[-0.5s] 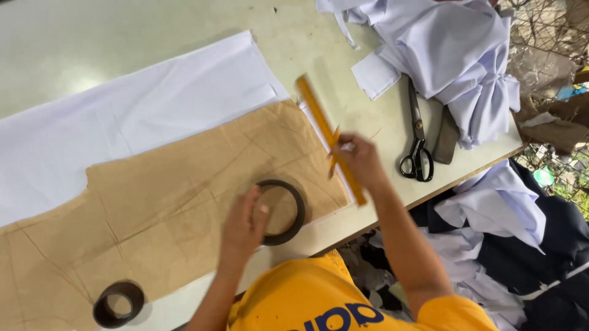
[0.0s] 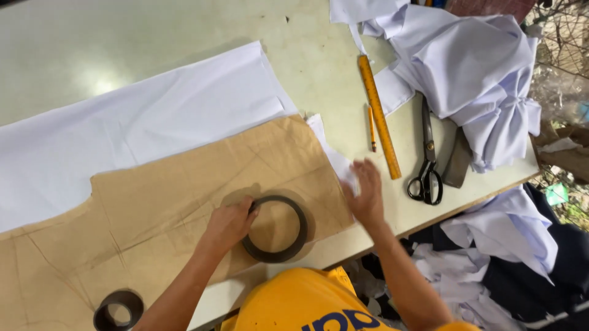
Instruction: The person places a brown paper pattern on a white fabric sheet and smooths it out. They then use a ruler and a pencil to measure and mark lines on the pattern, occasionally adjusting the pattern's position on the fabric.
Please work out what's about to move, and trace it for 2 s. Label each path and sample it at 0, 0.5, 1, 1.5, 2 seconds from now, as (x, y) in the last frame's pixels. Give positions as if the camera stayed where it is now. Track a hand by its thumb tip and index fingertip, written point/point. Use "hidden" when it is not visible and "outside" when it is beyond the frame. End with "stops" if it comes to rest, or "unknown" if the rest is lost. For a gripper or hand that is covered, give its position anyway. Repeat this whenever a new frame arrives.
large dark ring weight: (274, 228) (286, 72) (288, 56) stops
small dark ring weight: (119, 312) (119, 312) (119, 312) (127, 305) (145, 198)
left hand: (257, 212)/(249, 206) (256, 79)/(246, 80) (223, 150)/(227, 149) (113, 312)/(102, 307) (129, 199)/(122, 201)
right hand: (343, 178)/(354, 164) (340, 189)/(347, 179) (345, 187)/(348, 182) (366, 193)/(374, 187) (354, 218)/(362, 218)

